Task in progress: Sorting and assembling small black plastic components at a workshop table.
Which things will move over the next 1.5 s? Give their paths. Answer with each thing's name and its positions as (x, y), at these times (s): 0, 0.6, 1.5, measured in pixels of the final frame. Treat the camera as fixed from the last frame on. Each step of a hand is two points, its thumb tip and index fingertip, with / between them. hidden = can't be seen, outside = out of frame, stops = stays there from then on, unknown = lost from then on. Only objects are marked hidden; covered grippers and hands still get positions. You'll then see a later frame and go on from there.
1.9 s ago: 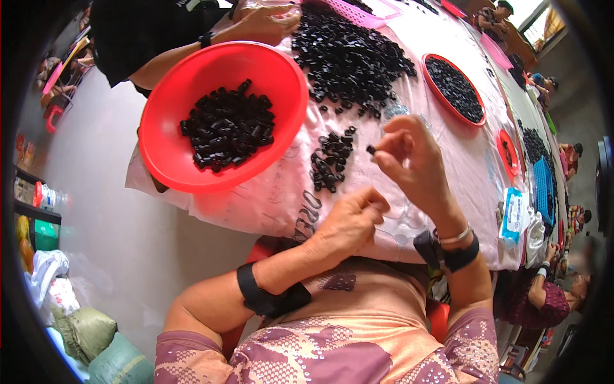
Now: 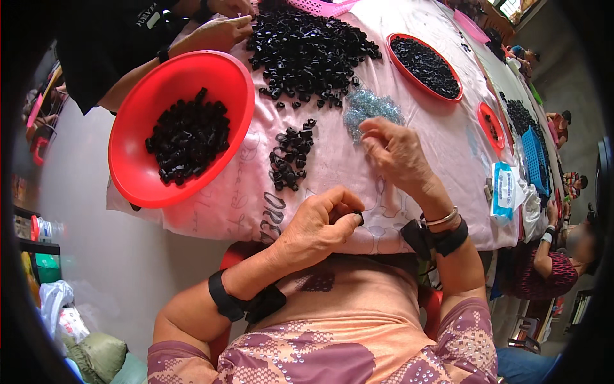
left hand: (360, 218)/(362, 210) (361, 227)/(366, 218) (357, 231)/(365, 224)
right hand: (370, 142)/(368, 134) (383, 175)/(381, 167) (358, 148)/(355, 138)

